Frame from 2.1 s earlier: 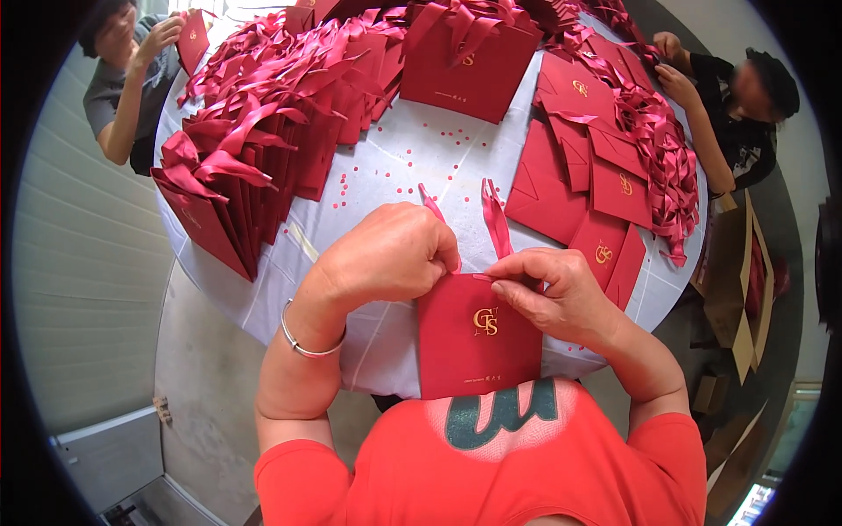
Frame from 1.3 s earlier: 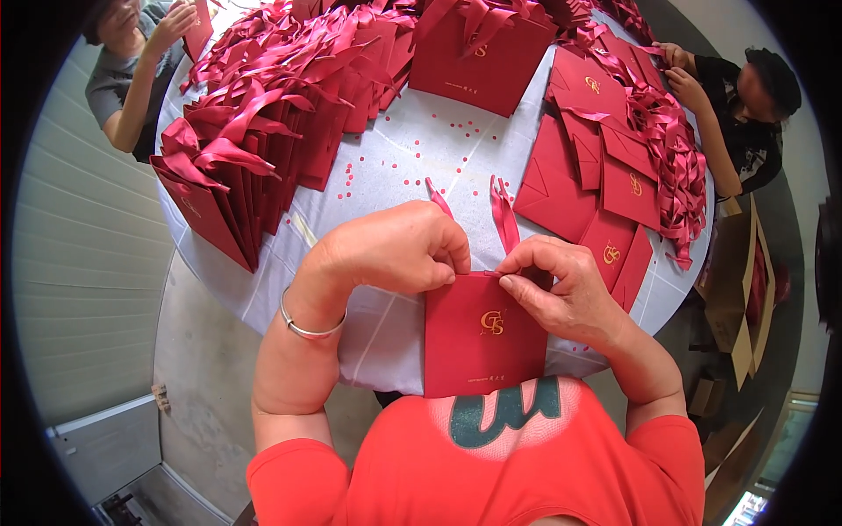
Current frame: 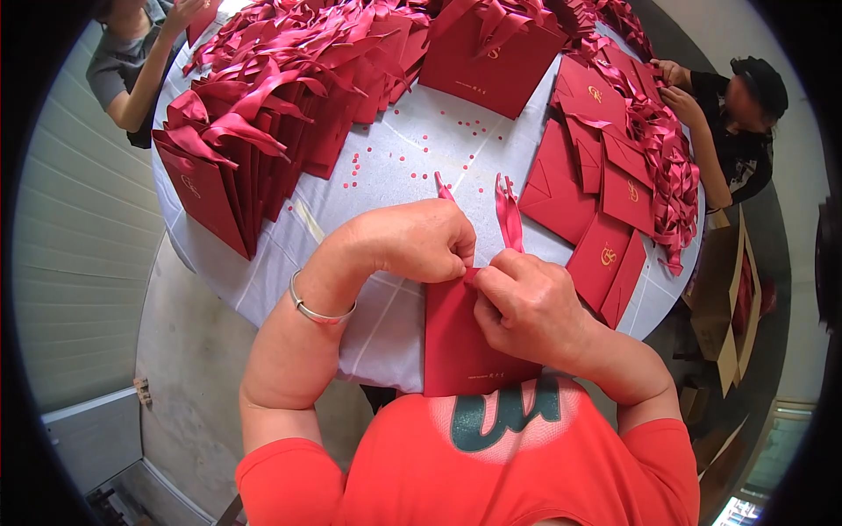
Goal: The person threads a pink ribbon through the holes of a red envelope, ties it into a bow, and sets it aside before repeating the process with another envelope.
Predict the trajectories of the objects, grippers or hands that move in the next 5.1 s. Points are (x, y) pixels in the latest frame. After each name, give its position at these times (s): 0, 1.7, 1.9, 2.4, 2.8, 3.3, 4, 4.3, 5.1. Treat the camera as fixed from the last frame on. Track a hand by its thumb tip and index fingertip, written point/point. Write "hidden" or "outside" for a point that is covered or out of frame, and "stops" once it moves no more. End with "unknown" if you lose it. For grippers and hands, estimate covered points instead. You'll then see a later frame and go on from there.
red paper gift bag with gold logo: (479, 337) (522, 333) (522, 332) (527, 337) (520, 337) (512, 331) (515, 331) (517, 331) (528, 331)
pink satin ribbon: (509, 234) (559, 340) (558, 331) (560, 309) (549, 300) (526, 290) (521, 285) (528, 286) (535, 276)
left hand: (454, 269)/(457, 268) (465, 301)/(470, 280) (460, 305)/(472, 294) (454, 301)/(464, 291) (439, 290)/(448, 256) (443, 287)/(443, 273) (452, 283)/(453, 269) (449, 286)/(458, 272) (490, 298)/(490, 270)
right hand: (487, 293)/(487, 286) (470, 286)/(459, 271) (467, 280)/(459, 257) (497, 187)/(502, 181) (531, 258)/(528, 251) (504, 241)/(507, 228) (445, 193)/(440, 186) (473, 186)/(469, 172) (502, 218)/(512, 226)

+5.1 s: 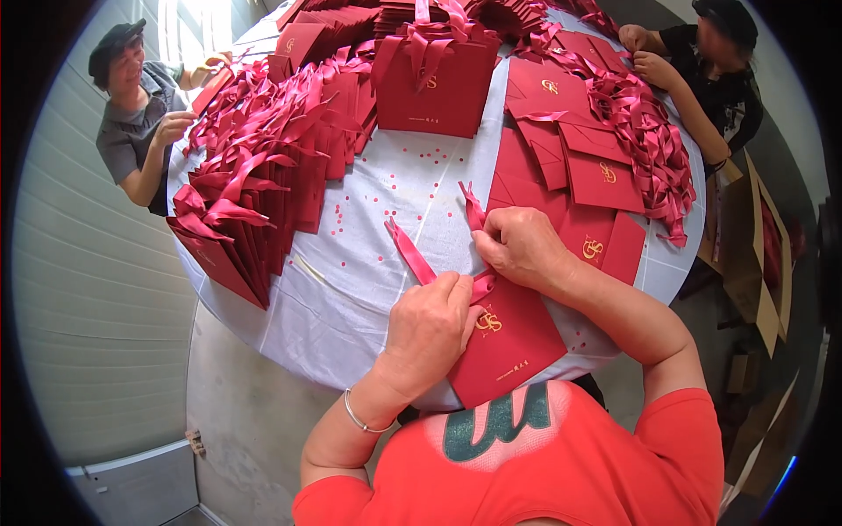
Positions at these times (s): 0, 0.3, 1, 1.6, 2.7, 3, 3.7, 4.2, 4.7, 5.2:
red paper gift bag with gold logo: (503, 337) (499, 337) (447, 136) (429, 93) (428, 86) stops
pink satin ribbon: (482, 285) (478, 291) (444, 85) (425, 58) stops
red paper gift bag with gold logo: (601, 168) (601, 168) (601, 168) (601, 168) (590, 176) (605, 150) (578, 167) (537, 166) (532, 186) (520, 265)
left hand: (476, 310)/(470, 285) (474, 310)/(468, 282) (360, 245)/(318, 202) (440, 151)/(408, 123) (460, 203)/(446, 177) (492, 205)/(491, 177) (547, 250)/(536, 158) (508, 192)/(506, 168) (517, 211)/(516, 182) (516, 221)/(515, 189)
right hand: (478, 234)/(493, 239) (478, 230)/(494, 236) (504, 96)/(510, 102) (480, 78)/(486, 62) (561, 168)/(572, 136) (583, 135)/(592, 124) (597, 142)/(598, 117) (548, 178)/(594, 113) (551, 194)/(571, 163) (540, 259)/(562, 241)

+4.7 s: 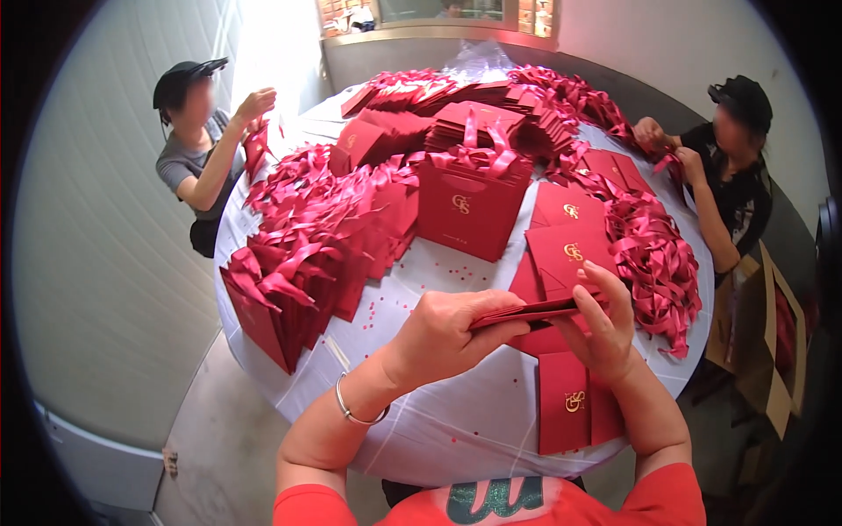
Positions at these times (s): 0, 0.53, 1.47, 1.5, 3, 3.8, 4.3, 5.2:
red paper gift bag with gold logo: (533, 312) (519, 374) (514, 408) (511, 409) (488, 414) (482, 412) (485, 413) (485, 419)
pink satin ribbon: hidden hidden hidden hidden (662, 304) (597, 310) (589, 326) (593, 336)
left hand: (521, 330)/(522, 307) (519, 339)/(520, 313) (494, 376)/(485, 367) (490, 376)/(482, 368) (482, 374)/(477, 367) (492, 374)/(488, 373) (492, 374)/(499, 378) (494, 390)/(502, 385)
right hand: (557, 315)/(572, 290) (540, 371)/(560, 356) (554, 313)/(560, 295) (570, 305)/(574, 289) (663, 305)/(660, 300) (564, 362)/(555, 350) (528, 376)/(528, 367) (538, 388)/(535, 380)

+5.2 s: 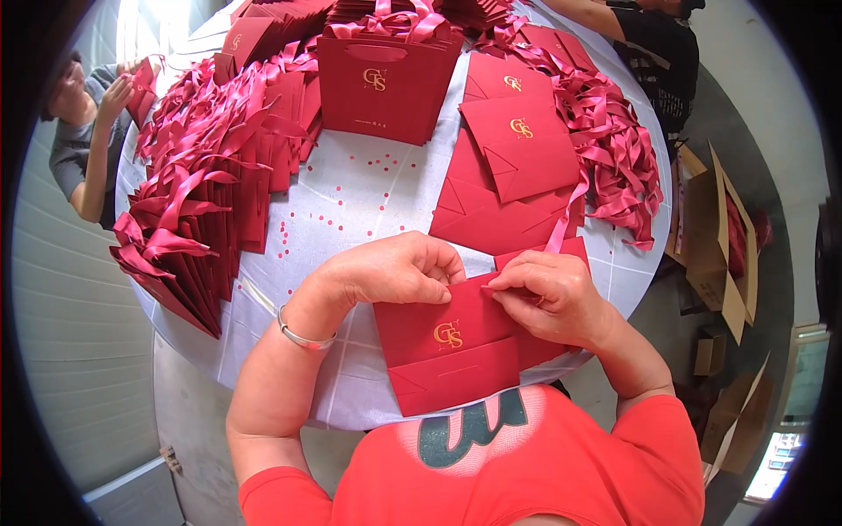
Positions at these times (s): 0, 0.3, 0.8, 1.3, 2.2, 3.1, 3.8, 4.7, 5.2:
red paper gift bag with gold logo: (447, 345) (449, 345) (446, 344) (447, 344) (466, 364) (448, 351) (449, 349) (449, 348) (442, 353)
pink satin ribbon: (560, 230) (559, 242) (558, 263) (582, 247) (523, 341) (483, 317) (503, 337) (492, 319) (480, 321)
left hand: (448, 302)/(456, 293) (459, 303)/(461, 295) (455, 299)/(451, 293) (458, 298)/(454, 291) (474, 331)/(473, 319) (458, 303)/(454, 292) (460, 301)/(460, 286) (431, 285)/(448, 272) (415, 301)/(412, 290)
right hand: (500, 295)/(497, 286) (494, 304)/(494, 296) (482, 302)/(488, 300) (485, 294)/(489, 288) (481, 320)/(495, 321) (498, 345)/(515, 334) (519, 376)/(514, 343) (511, 397)/(499, 389) (516, 393)/(510, 389)

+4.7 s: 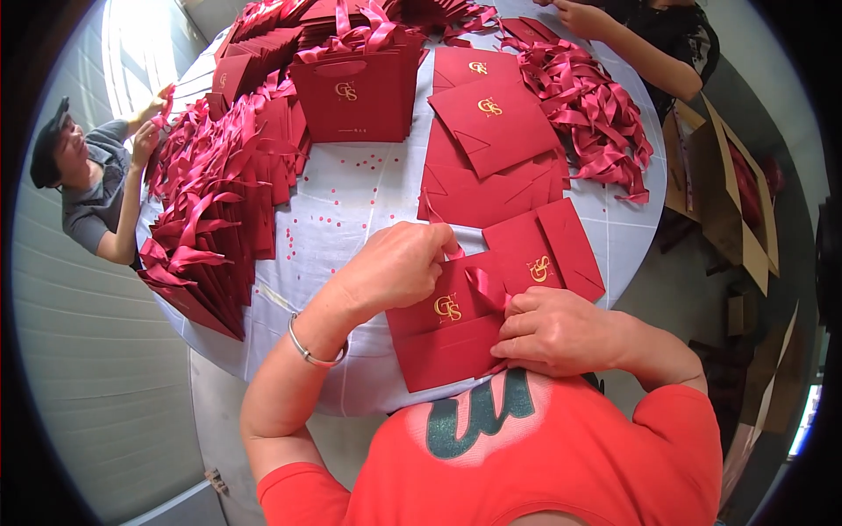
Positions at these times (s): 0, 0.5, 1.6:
pink satin ribbon: (488, 288) (479, 293) (422, 243)
left hand: (427, 265)/(442, 250) (415, 282)/(412, 272) (393, 294)/(416, 284)
right hand: (517, 363)/(504, 357) (523, 360)/(518, 357) (426, 286)/(422, 277)

